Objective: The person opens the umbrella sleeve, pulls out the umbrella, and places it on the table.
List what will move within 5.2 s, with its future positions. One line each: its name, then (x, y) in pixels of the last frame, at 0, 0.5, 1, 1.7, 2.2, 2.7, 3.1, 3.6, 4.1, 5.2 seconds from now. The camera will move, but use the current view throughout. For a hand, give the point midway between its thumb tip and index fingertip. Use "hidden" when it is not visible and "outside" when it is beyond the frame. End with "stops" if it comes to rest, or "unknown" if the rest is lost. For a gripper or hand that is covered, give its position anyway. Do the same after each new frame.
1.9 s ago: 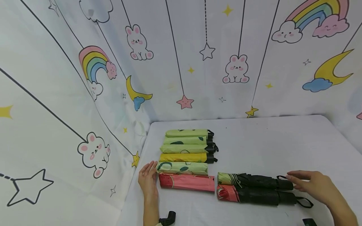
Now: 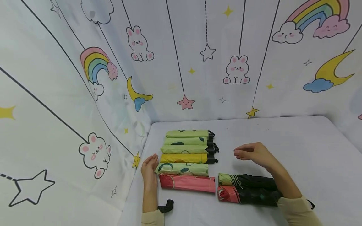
black umbrella with yellow tip: (211, 159) (211, 159) (211, 159) (210, 158) (210, 158) (208, 157) (208, 155) stops
right hand: (237, 152) (226, 153) (218, 154) (213, 158) (213, 160) (211, 158) (208, 153) (208, 151) (211, 150) (217, 148)

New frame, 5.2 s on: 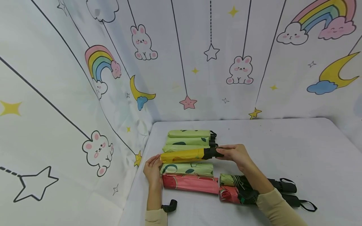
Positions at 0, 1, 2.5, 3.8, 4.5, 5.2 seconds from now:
black umbrella with yellow tip: (212, 153) (214, 153) (218, 154) (221, 155) (224, 155) (228, 155)
right hand: (219, 149) (225, 149) (233, 150) (240, 152) (247, 152) (254, 153)

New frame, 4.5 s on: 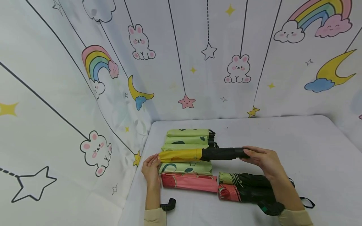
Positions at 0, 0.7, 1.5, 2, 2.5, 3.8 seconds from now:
black umbrella with yellow tip: (223, 154) (226, 154) (232, 156) (239, 156) (246, 159) (251, 168)
right hand: (245, 150) (253, 151) (263, 153) (272, 154) (281, 159) (281, 167)

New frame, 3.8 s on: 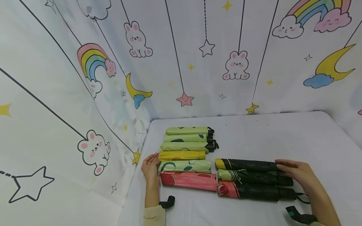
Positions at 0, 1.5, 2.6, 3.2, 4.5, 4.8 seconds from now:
black umbrella with yellow tip: (249, 165) (238, 166) stops
left hand: (157, 157) (154, 149) (158, 145) stops
right hand: (279, 164) (259, 147) (227, 141) (217, 145) (211, 147) (209, 143)

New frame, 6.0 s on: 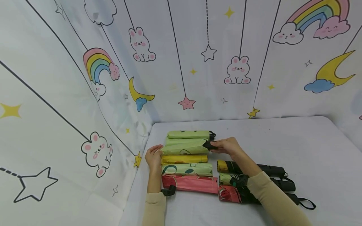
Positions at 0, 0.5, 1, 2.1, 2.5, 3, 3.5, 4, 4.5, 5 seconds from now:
black umbrella with pink tip: (210, 145) (211, 145) (213, 145) (217, 146) (218, 146) (220, 146) (222, 147) (224, 147) (225, 148) (227, 148)
right hand: (213, 144) (216, 143) (220, 142) (227, 143) (230, 143) (233, 144) (237, 144) (240, 145) (242, 146) (248, 146)

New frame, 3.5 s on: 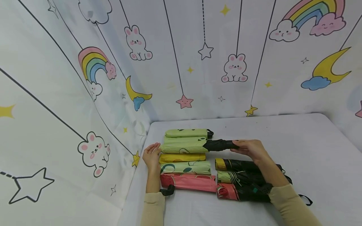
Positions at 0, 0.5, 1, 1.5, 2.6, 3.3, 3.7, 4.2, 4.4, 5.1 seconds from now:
black umbrella with pink tip: (219, 145) (221, 146) (223, 146) (224, 146) (230, 147) (235, 148) (239, 149) (244, 151) stops
right hand: (234, 143) (238, 143) (240, 144) (245, 144) (256, 146) (265, 148) (271, 149) (275, 151) stops

